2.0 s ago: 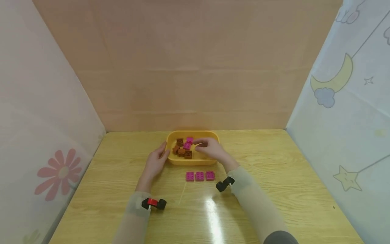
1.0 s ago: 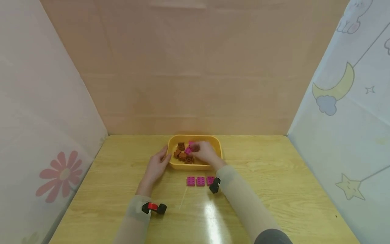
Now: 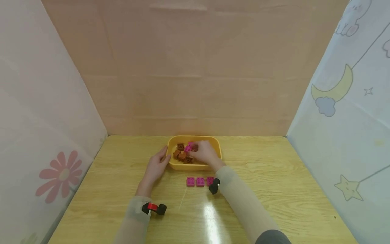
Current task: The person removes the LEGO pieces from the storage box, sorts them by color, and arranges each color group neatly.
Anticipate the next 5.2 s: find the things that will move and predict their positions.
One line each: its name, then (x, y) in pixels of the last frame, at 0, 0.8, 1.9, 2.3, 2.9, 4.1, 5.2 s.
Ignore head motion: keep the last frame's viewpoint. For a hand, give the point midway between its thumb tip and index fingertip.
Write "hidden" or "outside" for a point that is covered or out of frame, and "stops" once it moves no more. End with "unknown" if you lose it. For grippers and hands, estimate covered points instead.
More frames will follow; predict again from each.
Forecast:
pink LEGO brick: (188, 149) (206, 148) (217, 157) (219, 158) (224, 166) (221, 180) (221, 181)
right hand: (191, 152) (211, 151) (223, 158) (226, 160) (230, 168) (227, 182) (230, 179)

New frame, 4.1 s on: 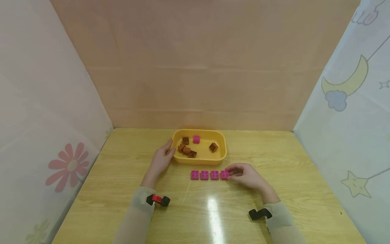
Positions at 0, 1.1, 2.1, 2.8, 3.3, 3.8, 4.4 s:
right hand: (230, 176) (233, 174) (208, 144) (207, 139) (203, 138) (202, 139) (201, 141)

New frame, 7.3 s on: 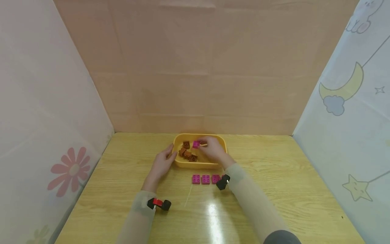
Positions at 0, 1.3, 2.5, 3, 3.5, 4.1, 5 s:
pink LEGO brick: (196, 144) (222, 155) (237, 177) stops
right hand: (200, 145) (227, 157) (242, 178) (242, 180) (242, 180) (242, 179) (242, 171)

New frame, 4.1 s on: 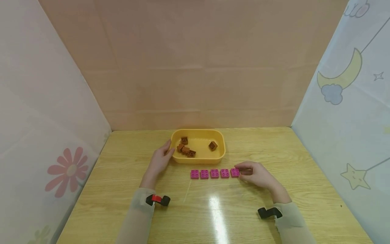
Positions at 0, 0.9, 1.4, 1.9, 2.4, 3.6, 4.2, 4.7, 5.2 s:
right hand: (241, 173) (240, 165) (219, 151) (197, 150) (189, 150) (188, 148) (190, 145) (191, 147) (192, 148)

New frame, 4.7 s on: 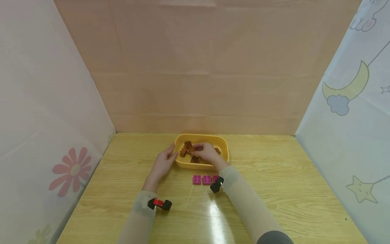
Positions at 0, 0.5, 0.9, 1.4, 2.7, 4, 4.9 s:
brown LEGO brick: (191, 151) (192, 151) (194, 151) (201, 150) (199, 187) (198, 192) (198, 192)
right hand: (194, 151) (195, 152) (197, 151) (206, 151) (203, 192) (202, 196) (202, 196)

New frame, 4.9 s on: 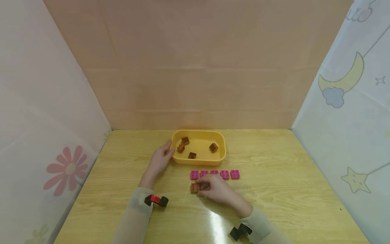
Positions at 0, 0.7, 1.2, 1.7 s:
right hand: (199, 192) (200, 189) (204, 181) (206, 166)

